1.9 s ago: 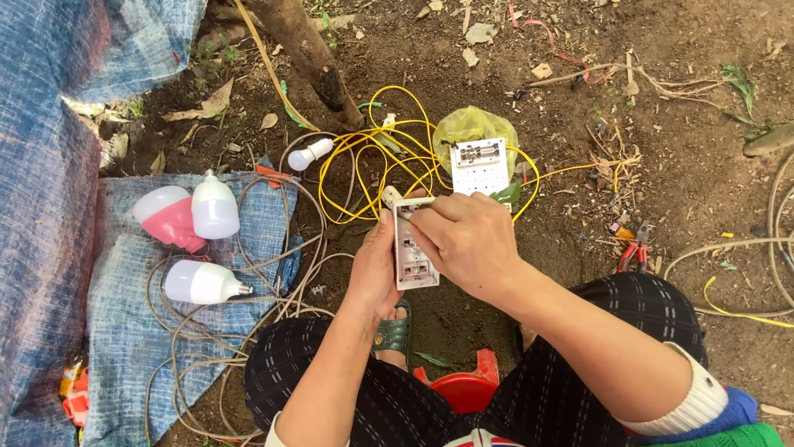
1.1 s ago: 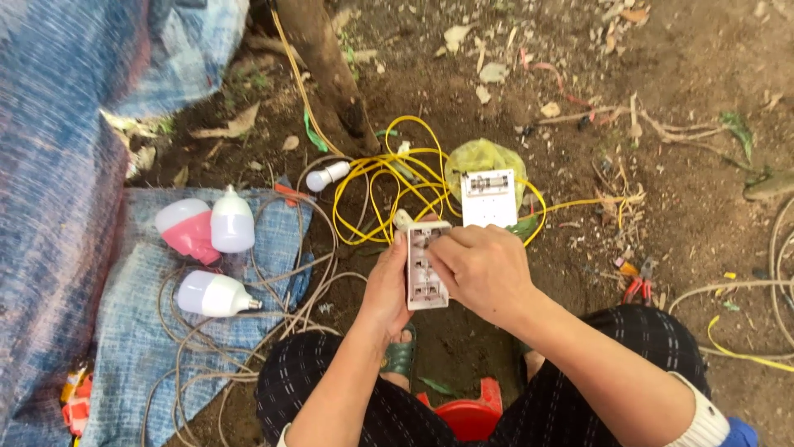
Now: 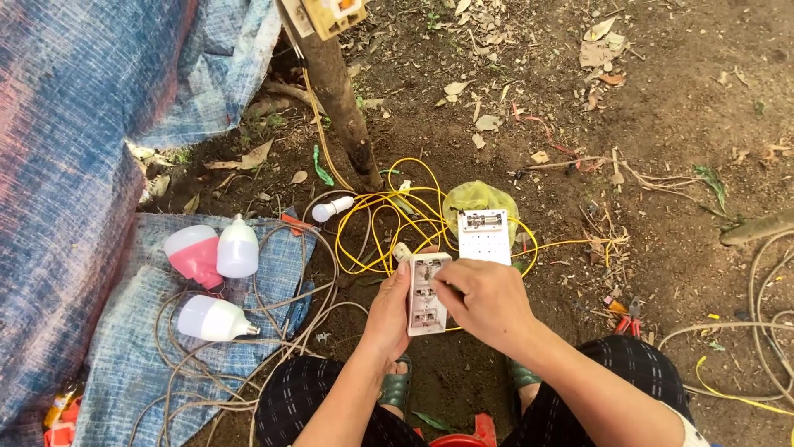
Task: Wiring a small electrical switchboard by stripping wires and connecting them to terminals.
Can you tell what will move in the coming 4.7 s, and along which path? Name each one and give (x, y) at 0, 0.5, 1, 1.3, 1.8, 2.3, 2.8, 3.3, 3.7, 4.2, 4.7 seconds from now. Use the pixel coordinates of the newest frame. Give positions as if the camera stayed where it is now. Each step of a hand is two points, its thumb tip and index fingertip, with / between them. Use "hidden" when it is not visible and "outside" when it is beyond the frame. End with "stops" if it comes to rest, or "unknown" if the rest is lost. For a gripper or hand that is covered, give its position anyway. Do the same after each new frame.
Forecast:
small white three-socket outlet box: (428, 294) (429, 296) (429, 296) (423, 296) (418, 289) (421, 293) (428, 314) (434, 322) (434, 336) (420, 323) (419, 310)
short thin wire piece: hidden (427, 269) (431, 269) (448, 253) (449, 260) (446, 251) hidden hidden hidden (443, 270) (443, 268)
left hand: (406, 264)/(435, 262) (406, 260)/(441, 260) (401, 267)/(433, 264) (400, 260)/(437, 256) (390, 257)/(429, 251) (397, 262)/(435, 270) (418, 279)/(442, 295) (426, 282)/(448, 300) (421, 293)/(459, 299) (404, 287)/(437, 271) (399, 277)/(426, 257)
right hand: (440, 280)/(439, 285) (434, 275)/(436, 279) (439, 271)/(439, 276) (461, 256)/(456, 254) (462, 265)/(464, 264) (438, 266)/(441, 248) (442, 278)/(444, 269) (450, 274)/(455, 282) (476, 263)/(463, 253) (468, 277)/(452, 264) (461, 270)/(449, 257)

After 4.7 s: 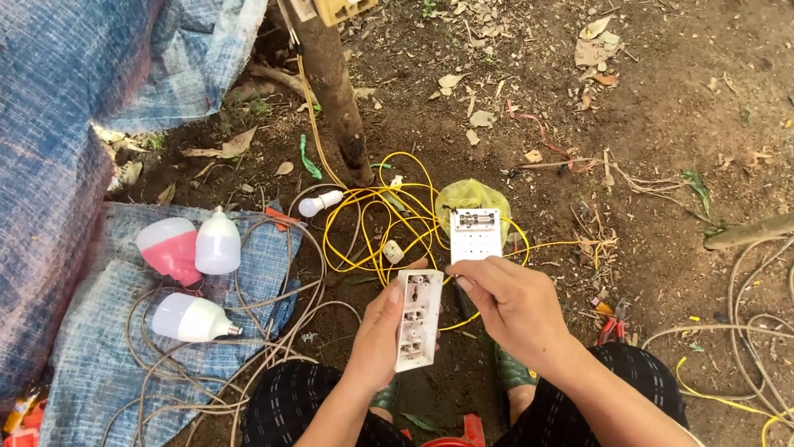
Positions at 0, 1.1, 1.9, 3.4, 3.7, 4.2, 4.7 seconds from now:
short thin wire piece: (445, 278) hidden hidden (431, 281) (429, 278) (433, 274) (427, 280)
left hand: (399, 287)/(426, 264) (399, 295)/(413, 261) (399, 296)/(416, 263) (402, 302)/(416, 263) (392, 295)/(409, 258) (382, 289)/(405, 258) (382, 285)/(409, 258)
right hand: (465, 280)/(452, 267) (432, 273)/(452, 297) (438, 276)/(452, 291) (437, 284)/(431, 286) (440, 279)/(431, 279) (446, 280)/(438, 275) (437, 282)/(440, 284)

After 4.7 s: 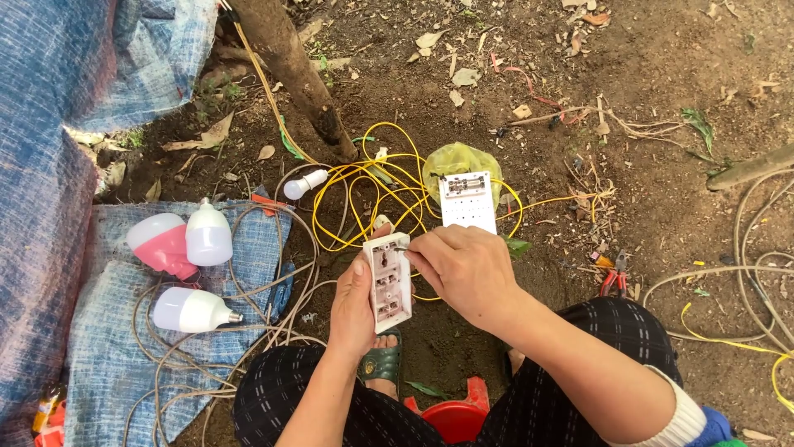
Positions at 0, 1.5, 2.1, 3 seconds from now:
small white three-socket outlet box: (388, 282) (394, 283) (391, 280) (370, 288)
left hand: (358, 258)/(386, 229) (377, 273)/(395, 236) (359, 259)/(387, 229) (322, 257)/(388, 245)

